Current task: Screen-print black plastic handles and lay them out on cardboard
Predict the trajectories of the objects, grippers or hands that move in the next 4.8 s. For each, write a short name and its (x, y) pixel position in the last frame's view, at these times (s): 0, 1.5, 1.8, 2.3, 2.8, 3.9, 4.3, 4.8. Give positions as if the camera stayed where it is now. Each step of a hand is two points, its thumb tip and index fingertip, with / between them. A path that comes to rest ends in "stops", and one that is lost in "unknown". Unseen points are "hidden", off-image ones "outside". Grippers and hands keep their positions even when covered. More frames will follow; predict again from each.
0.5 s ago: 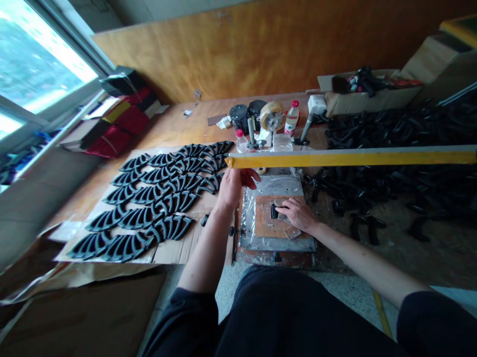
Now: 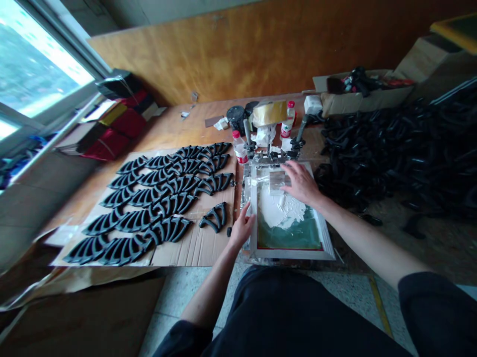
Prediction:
screen printing frame: (288, 208) (327, 167) (320, 159) (320, 159) (330, 156) (286, 210) (288, 211) (330, 157)
ink-covered squeegee: (277, 179) (277, 179) (277, 179) (277, 179) (277, 179) (278, 211) (278, 181) (280, 146)
black plastic handle: hidden (279, 210) (251, 226) (204, 230) stops
left hand: (255, 216)/(250, 205) (249, 184)/(259, 184) (249, 222)/(258, 229) (210, 224)/(215, 237) (227, 164)/(245, 169) (254, 216)/(251, 209) (253, 211)/(250, 203) (234, 163)/(245, 162)
right hand: (284, 184)/(284, 169) (286, 211)/(290, 210) (281, 216)/(280, 219) (318, 195)/(325, 192) (283, 213)/(273, 210) (285, 217)/(279, 218) (279, 187)/(274, 173) (291, 206)/(294, 207)

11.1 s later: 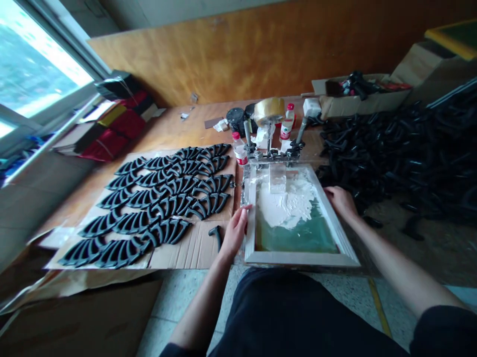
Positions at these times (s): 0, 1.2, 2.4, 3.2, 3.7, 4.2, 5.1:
screen printing frame: (291, 212) (288, 212) (330, 155) (298, 204) (286, 210) (286, 210) (321, 159)
ink-covered squeegee: (277, 178) (276, 184) (275, 143) (275, 143) (277, 208) (281, 224) (274, 177)

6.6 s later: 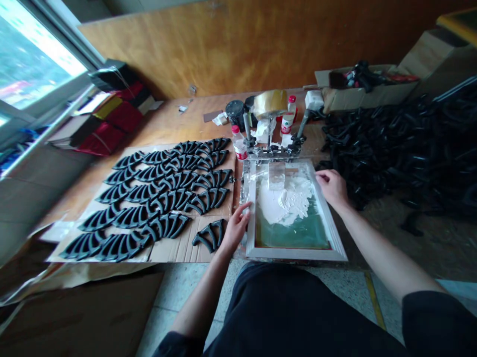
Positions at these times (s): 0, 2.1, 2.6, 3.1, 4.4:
screen printing frame: (288, 207) (307, 152) stops
clear plastic bottle with red label: (239, 144) hidden hidden hidden (274, 222)
white tissue: hidden hidden (324, 216) (332, 215) (306, 206)

